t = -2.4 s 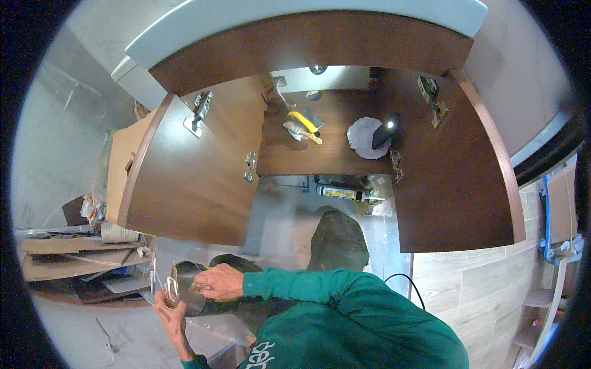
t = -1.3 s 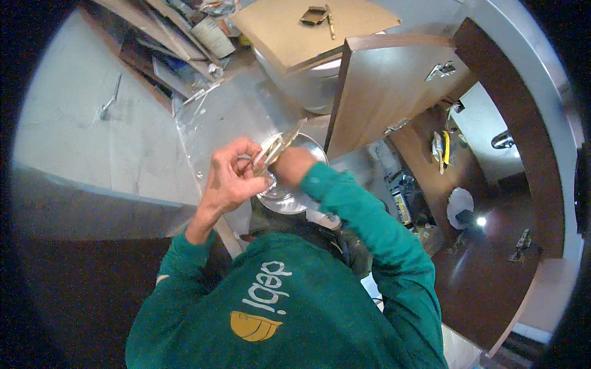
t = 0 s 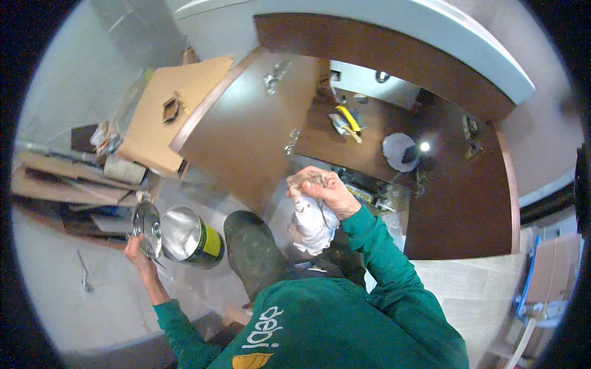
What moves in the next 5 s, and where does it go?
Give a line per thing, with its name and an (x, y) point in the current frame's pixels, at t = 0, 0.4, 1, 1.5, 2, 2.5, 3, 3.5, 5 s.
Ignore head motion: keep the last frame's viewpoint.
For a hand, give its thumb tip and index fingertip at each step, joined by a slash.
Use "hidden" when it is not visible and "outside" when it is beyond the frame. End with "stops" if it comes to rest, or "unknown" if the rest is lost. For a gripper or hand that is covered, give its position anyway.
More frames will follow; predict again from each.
green and yellow metal can: (192, 238) (203, 227) (213, 206) (215, 213) stops
round gold can lid: (146, 229) (183, 216) (187, 210) (212, 209) (214, 209) (210, 209) (207, 208) (212, 212) (212, 212)
stained white rag: (312, 220) (349, 228) (355, 233) (357, 237) (361, 238) (356, 238) (352, 237) (360, 222) hidden
brown wooden cabinet door: (238, 134) (238, 134) (238, 134) (238, 134) (238, 134) (238, 134) (238, 134) (238, 134) (259, 128)
left hand: (139, 237)/(141, 237) (180, 221)/(181, 221) (182, 207)/(188, 209) (222, 211)/(212, 211) (206, 205)/(204, 209) (216, 204)/(211, 199) (201, 204)/(196, 199) (146, 110)/(148, 106) (215, 92)/(213, 99)
right hand: (301, 188)/(294, 182) (347, 192)/(350, 196) (357, 202)/(357, 198) (361, 204)/(361, 203) (366, 204)/(366, 203) (364, 202)/(363, 201) (358, 202)/(356, 202) (360, 207)/(358, 205) (372, 207)/(362, 210)

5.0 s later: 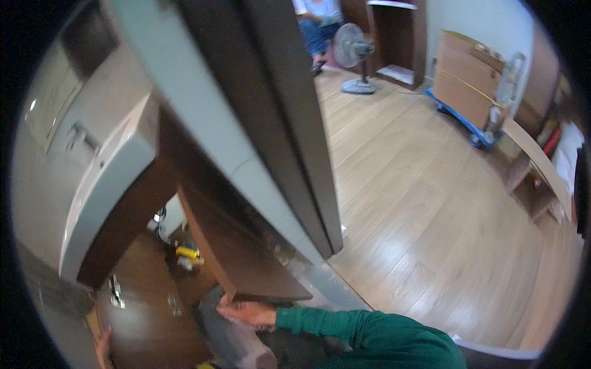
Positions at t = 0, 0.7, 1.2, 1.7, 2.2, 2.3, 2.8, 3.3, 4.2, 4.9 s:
stained white rag: hidden (232, 329) (227, 310) (210, 316) (201, 320) (200, 317) (194, 307) (212, 315) (195, 310) (202, 321)
brown wooden cabinet door: (143, 323) (138, 342) (127, 334) (138, 335) (139, 337) stops
left hand: (108, 325)/(115, 326) (103, 331)/(99, 336) (108, 335)/(96, 333) (100, 342)/(92, 341) (99, 346)/(89, 343) stops
right hand: (220, 313)/(223, 317) (215, 306)/(211, 300) (206, 298)/(210, 296) (192, 301)/(196, 295) (186, 302)/(188, 300) (184, 297)/(186, 295) (179, 290)/(184, 288) (196, 298)/(196, 294) (181, 295)/(187, 292) (185, 303)/(188, 300)

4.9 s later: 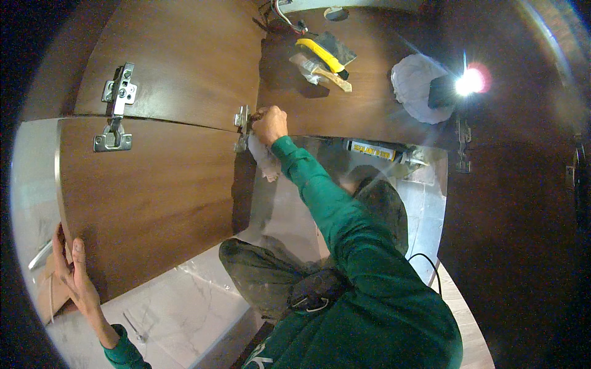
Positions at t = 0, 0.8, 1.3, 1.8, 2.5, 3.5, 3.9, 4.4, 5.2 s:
stained white rag: (264, 155) (298, 169) (273, 128) (302, 196) (387, 264) (392, 274) (394, 271) (390, 269) (285, 288)
brown wooden cabinet door: (152, 203) (151, 204) (144, 212) (136, 199) (148, 299) (177, 232) (204, 186) (205, 201) (193, 166)
left hand: (71, 239)/(60, 225) (75, 240)/(59, 222) (80, 248)/(59, 230) (69, 246)/(52, 215) (85, 359)/(64, 254) (191, 298)/(66, 252) (113, 165)/(66, 133) (136, 194)/(57, 146) (267, 284)/(278, 268)
right hand: (253, 117)/(260, 114) (281, 135)/(283, 129) (265, 95)/(267, 92) (281, 168)/(289, 162) (395, 236)/(396, 225) (411, 247)/(414, 236) (413, 243)/(417, 231) (406, 243)/(411, 231) (269, 322)/(269, 298)

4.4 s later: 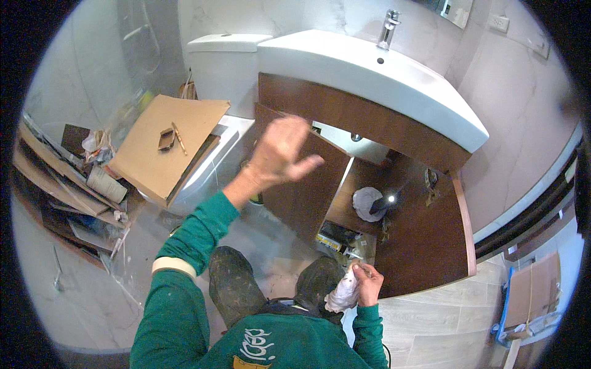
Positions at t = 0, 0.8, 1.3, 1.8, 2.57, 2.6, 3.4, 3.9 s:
stained white rag: (344, 290) (281, 277) (266, 273) (197, 267) (187, 252) stops
brown wooden cabinet door: (303, 184) (316, 164) stops
left hand: (318, 159)/(306, 125) (272, 268)/(280, 262) (263, 266)/(263, 263) (190, 260)/(187, 254) (215, 252)/(210, 242) (222, 256)/(220, 247) (233, 266)/(234, 253) (230, 255)/(232, 247)
right hand: (355, 267)/(357, 265) (293, 266)/(298, 248) (272, 281)/(275, 254) (312, 277)/(313, 266) (316, 282)/(318, 275) (315, 281)/(317, 275) (320, 261)/(324, 252) (429, 265)/(441, 257)

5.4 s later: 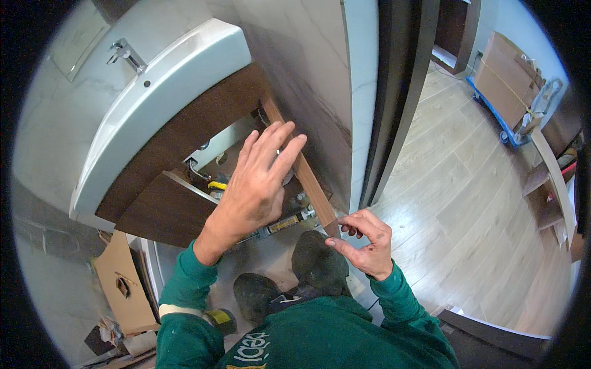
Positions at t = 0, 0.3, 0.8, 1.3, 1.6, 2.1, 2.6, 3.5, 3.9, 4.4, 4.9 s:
brown wooden cabinet door: (171, 212) (171, 212) (171, 212) (171, 212) (184, 217) (185, 217) (184, 217) (178, 219) stops
brown wooden cabinet door: (307, 180) (296, 163) (302, 177) (317, 172) (317, 169) (327, 171) (330, 170) (332, 168) (332, 168) (334, 171) (334, 165)
left hand: (271, 179)/(302, 138) (281, 211)/(318, 182) (254, 138)/(274, 98) (231, 191)/(224, 161) (167, 206)/(143, 189) (148, 225)/(122, 219) (155, 211)/(124, 221) (120, 226)/(111, 228) (113, 198)/(104, 199) (108, 213)/(102, 215) (106, 203)/(101, 199)
right hand: (330, 242)/(340, 220) (330, 242)/(339, 222) (341, 241)/(346, 223) (365, 211)/(367, 195) (378, 199)/(378, 173) (393, 189)/(393, 166) (401, 179)/(399, 159) (404, 178)/(403, 164) (406, 189)/(405, 174) (402, 192)/(402, 175) (397, 184)/(395, 170)

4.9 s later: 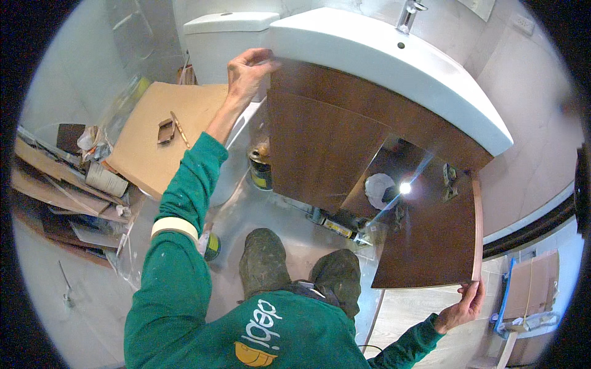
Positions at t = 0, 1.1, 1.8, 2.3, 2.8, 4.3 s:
brown wooden cabinet door: (432, 235) (431, 237) (437, 236) (472, 248) (455, 243) (402, 193)
left hand: (279, 62)/(270, 52) (263, 56)/(264, 53) (268, 255)/(249, 242) (250, 276)/(236, 264) (248, 280)/(236, 271) (252, 277)/(237, 266)
right hand: (477, 283)/(478, 276) (465, 289)/(464, 284) (453, 289)/(453, 281) (475, 276)/(476, 241) (455, 269)/(465, 235) (449, 180)/(467, 169)

